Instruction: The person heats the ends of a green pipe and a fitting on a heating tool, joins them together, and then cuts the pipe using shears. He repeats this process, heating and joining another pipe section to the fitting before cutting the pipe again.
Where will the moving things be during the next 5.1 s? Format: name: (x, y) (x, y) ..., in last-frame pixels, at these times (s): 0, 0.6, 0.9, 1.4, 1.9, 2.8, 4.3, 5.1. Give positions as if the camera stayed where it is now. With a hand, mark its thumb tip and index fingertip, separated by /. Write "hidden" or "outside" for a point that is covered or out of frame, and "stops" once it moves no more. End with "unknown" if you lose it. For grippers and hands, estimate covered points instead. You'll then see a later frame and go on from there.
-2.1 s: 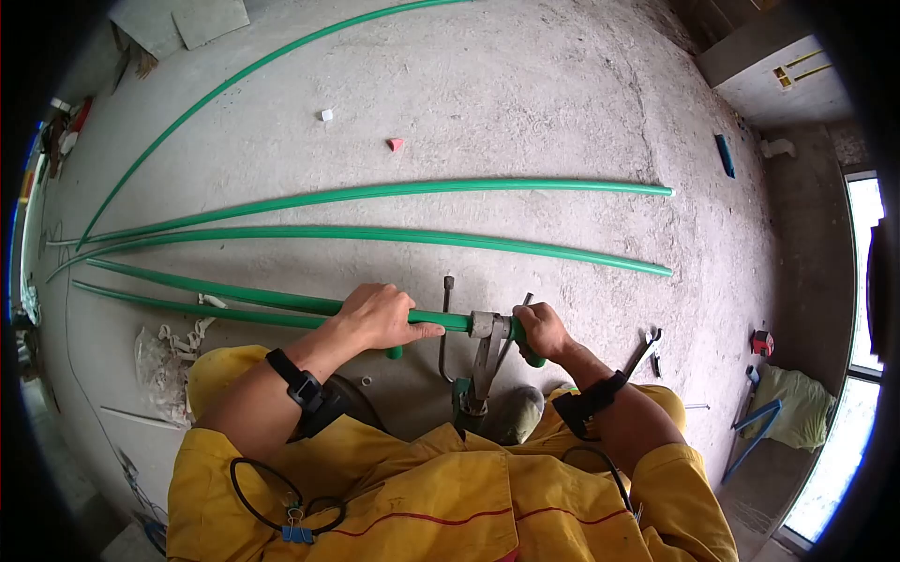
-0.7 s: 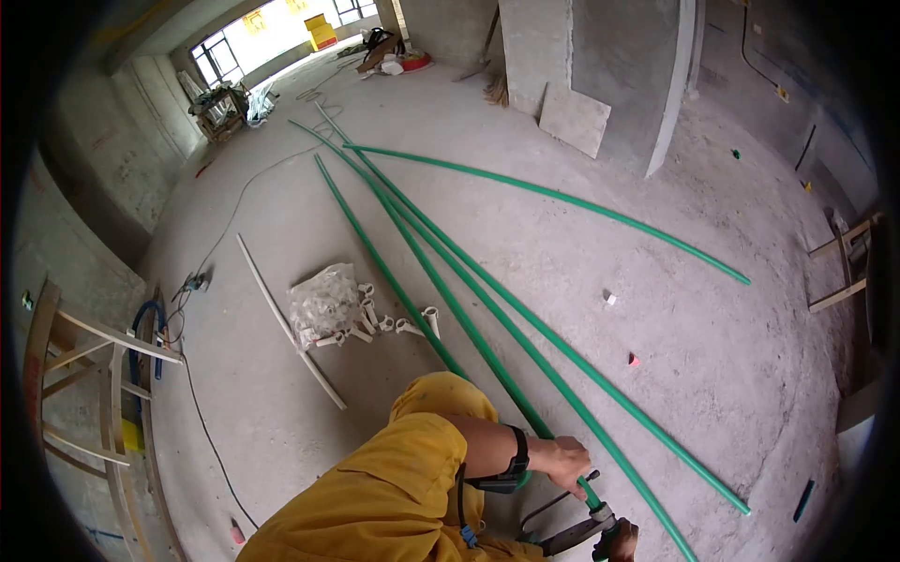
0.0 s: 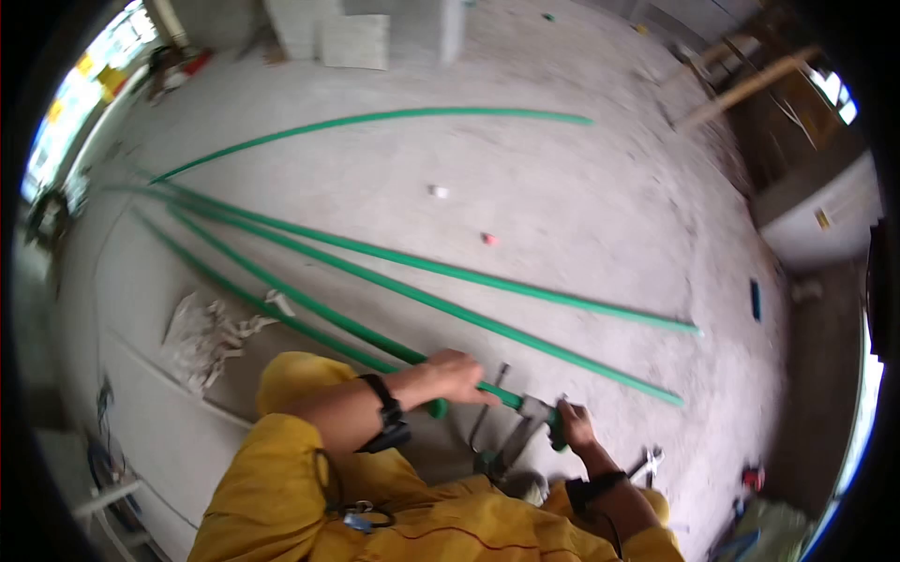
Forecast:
straight green pipe: (316, 308) (363, 330) (340, 320) (329, 299) (323, 287) (350, 358) (325, 356) (320, 363)
green elbow fitting: (558, 429) (556, 421) (557, 411) (580, 390) (445, 450) (582, 442) (584, 451) (568, 455)
left hand: (495, 403)/(460, 385) (501, 406)/(462, 391) (496, 394)/(456, 380) (502, 368)/(462, 355) (495, 353)/(466, 340) (485, 430)/(448, 397) (387, 414)/(357, 380) (379, 419)/(347, 383)
right hand: (560, 402)/(554, 424) (566, 399)/(553, 422) (559, 398)/(553, 413) (582, 369)/(572, 390) (442, 465)/(446, 443) (581, 456)/(568, 437) (564, 474)/(571, 430) (547, 476)/(561, 433)

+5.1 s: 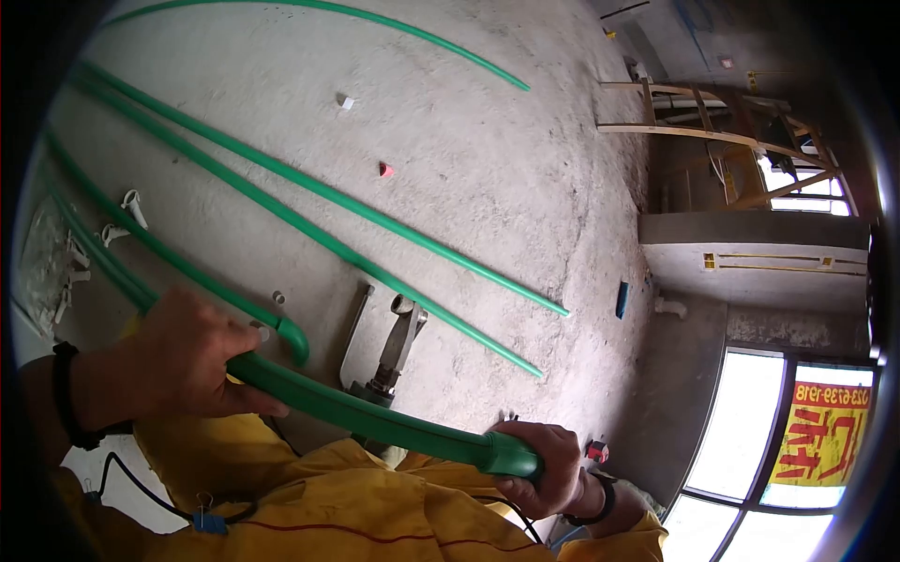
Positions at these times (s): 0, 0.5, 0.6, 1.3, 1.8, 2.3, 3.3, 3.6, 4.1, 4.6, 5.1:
straight green pipe: (190, 334) (186, 332) (186, 332) (236, 362) (391, 460) (338, 452) (309, 444) (287, 446) stops
green elbow fitting: (512, 457) (502, 453) (503, 452) (518, 471) (549, 460) (534, 457) (532, 444) (536, 445) (542, 438) (549, 428) (553, 424)
left hand: (279, 417)/(225, 359) (277, 417)/(223, 354) (276, 415)/(223, 352) (248, 392)/(216, 348) (254, 449)/(221, 420) (197, 420)/(182, 394) (203, 438)/(172, 399) (215, 446)/(179, 412) (230, 453)/(186, 422) (242, 456)/(198, 422) (248, 452)/(197, 421)
right hand: (493, 480)/(498, 431) (483, 476)/(489, 427) (480, 472)/(486, 426) (513, 446)/(489, 461) (569, 459)/(538, 446) (525, 444)/(523, 450) (522, 434)/(521, 437) (526, 435)/(525, 441) (528, 432)/(520, 433) (530, 424)/(514, 431) (536, 418)/(508, 442)

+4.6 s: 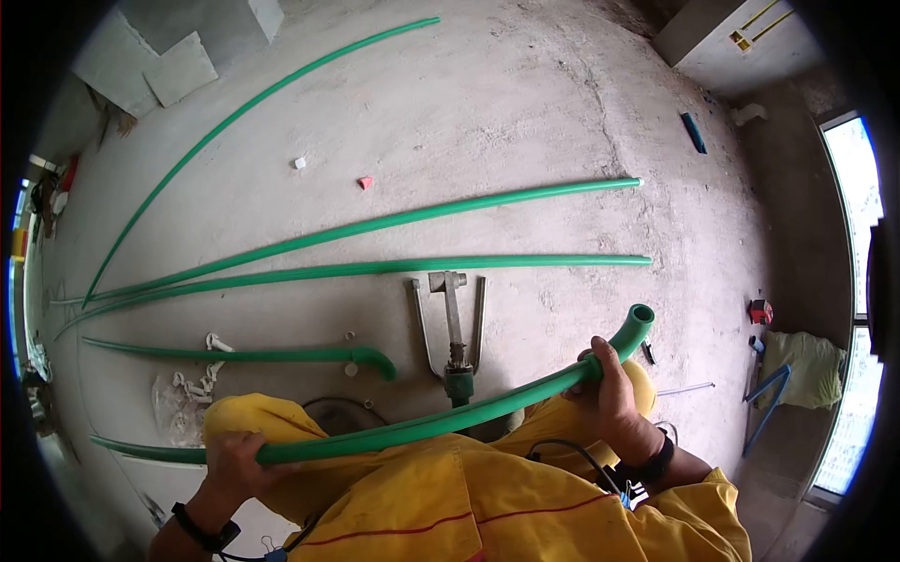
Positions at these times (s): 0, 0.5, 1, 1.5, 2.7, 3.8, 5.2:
straight green pipe: (309, 451) (305, 450) (334, 445) (329, 444) (310, 461) (314, 461) (252, 312)
green elbow fitting: (627, 337) (628, 330) (628, 320) (622, 327) (578, 430) (578, 429) (575, 251)
left hand: (300, 470)/(263, 455) (301, 466)/(263, 455) (286, 459)/(265, 450) (294, 459)/(274, 444) (303, 474)/(268, 457) (306, 470)/(265, 465) (441, 274)/(435, 239)
right hand: (599, 342)/(586, 357) (601, 332)/(579, 375) (630, 322)/(609, 325) (601, 330)/(593, 332) (553, 403)/(533, 414) (550, 402)/(531, 417) (645, 257)/(630, 229)

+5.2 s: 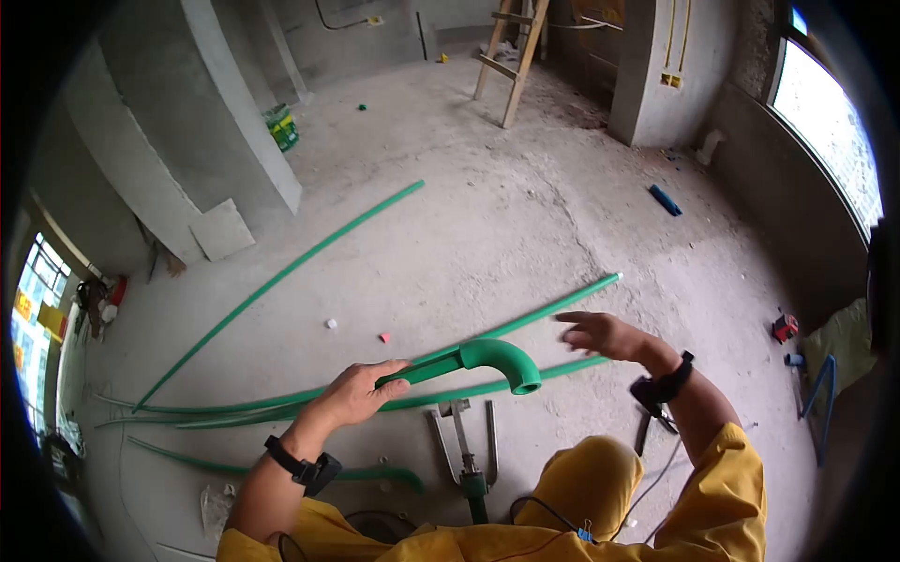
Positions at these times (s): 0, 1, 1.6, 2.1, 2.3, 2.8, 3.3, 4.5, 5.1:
straight green pipe: (295, 410) (237, 415) (219, 398) (270, 404) (272, 405) (256, 410) (260, 410) (239, 402) (262, 399)
green elbow fitting: (506, 358) (466, 323) (476, 342) (482, 348) (484, 348) (482, 351) (482, 351) (473, 353) (480, 344)
pipe shears: (647, 421) (623, 341) (431, 382) (438, 385) (439, 386) (438, 390) (438, 389) (447, 398) (451, 385)
left hand: (408, 388)/(407, 368) (402, 359)/(394, 334) (410, 363)/(407, 351) (422, 369)/(418, 353) (424, 369)/(421, 355) (420, 371)/(416, 358) (422, 372)/(418, 357) (440, 367)/(426, 357) (449, 357)/(435, 349)
right hand: (577, 345)/(569, 327) (619, 368)/(622, 360) (450, 423)/(452, 355) (453, 426)/(456, 359) (455, 427)/(457, 359) (452, 428)/(458, 363) (456, 427)/(457, 360) (462, 440)/(464, 397) (460, 418)/(471, 403)

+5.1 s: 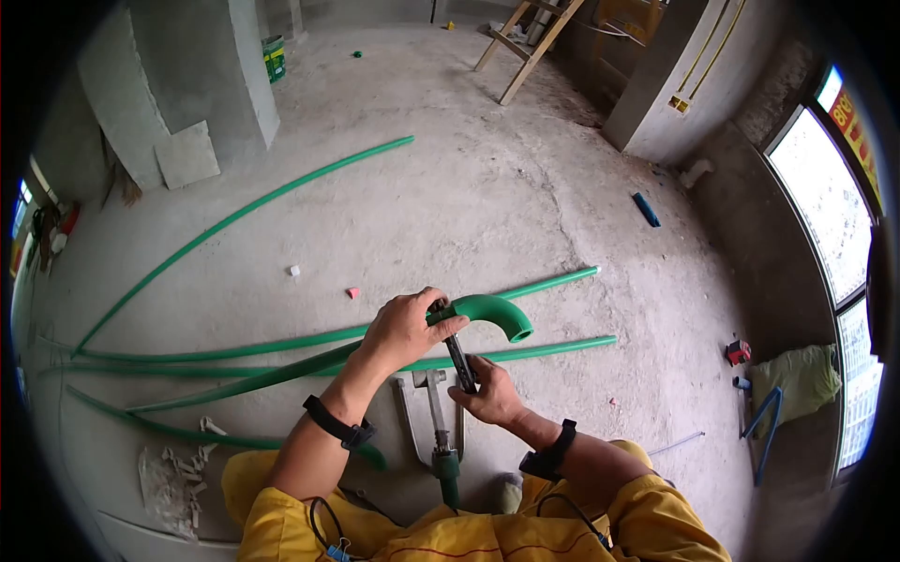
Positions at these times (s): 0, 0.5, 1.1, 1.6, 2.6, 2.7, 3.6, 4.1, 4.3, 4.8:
straight green pipe: (295, 371) (281, 373) (289, 333) (284, 244) stops
green elbow fitting: (499, 312) (506, 338) (506, 338) (528, 364) (465, 407) (450, 406) (501, 421) (524, 414) (536, 411) (523, 427)
green pipe with attached elbow: (218, 438) (218, 438) (218, 438) (227, 433) (228, 377) (228, 382) (250, 366) (159, 354) (130, 375) (369, 544)
pipe shears: (457, 354) (465, 357) (545, 419) (566, 408) stops
left hand: (466, 323)/(443, 312) (473, 333)/(455, 311) (405, 358)/(393, 347) (355, 457)/(356, 436) (408, 357)/(393, 314) (408, 361)/(393, 320) (349, 351)/(352, 338) (353, 341)/(349, 328) (364, 359)/(353, 335) (421, 442)/(430, 416)
right hand: (455, 392)/(467, 376) (462, 384)/(478, 401) (539, 392)/(563, 383) (517, 377)/(528, 365) (421, 380)/(440, 371) (422, 377)/(441, 378) (449, 372)/(453, 370) (457, 353)/(452, 378) (460, 355)/(449, 386) (434, 412)/(439, 437)

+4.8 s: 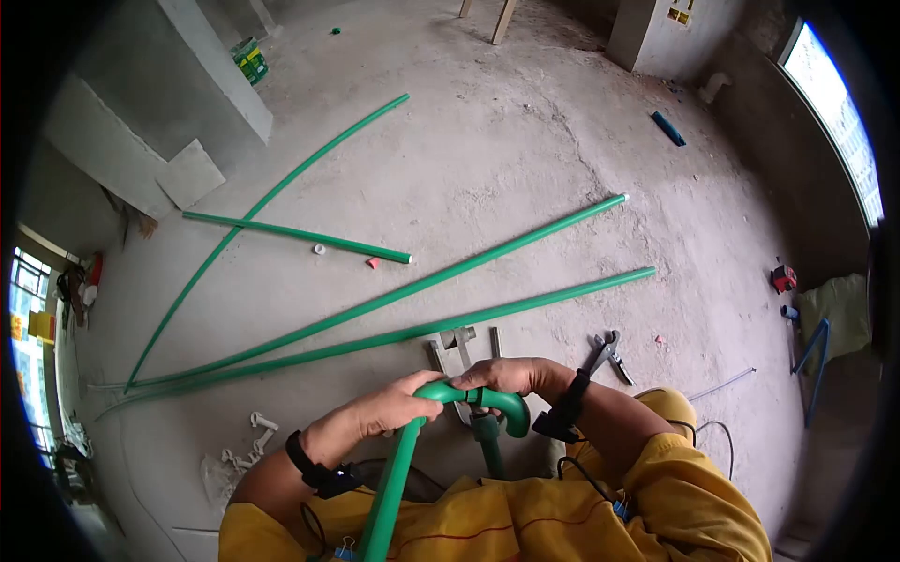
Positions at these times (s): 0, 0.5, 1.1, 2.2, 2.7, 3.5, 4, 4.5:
green elbow fitting: (510, 407) (502, 414) (521, 344) (418, 391) (426, 387) (398, 429) (441, 391) (460, 325)
green pipe with attached elbow: (380, 527) (351, 541) (302, 511) (362, 507) (367, 519) (392, 498) (441, 497) (54, 263)
left hand: (436, 414)/(449, 383) (427, 425)/(438, 397) (391, 363)/(400, 343) (400, 355)/(414, 336) (410, 369)/(424, 350) (435, 399)/(419, 395) (411, 540)/(454, 500) (484, 368)/(468, 329)
right hand: (453, 379)/(464, 403) (439, 387)/(460, 411) (505, 326)/(504, 328) (430, 378)/(434, 379) (408, 405)/(419, 386) (404, 359)/(406, 383) (439, 369)/(447, 391) (452, 306)/(460, 320)

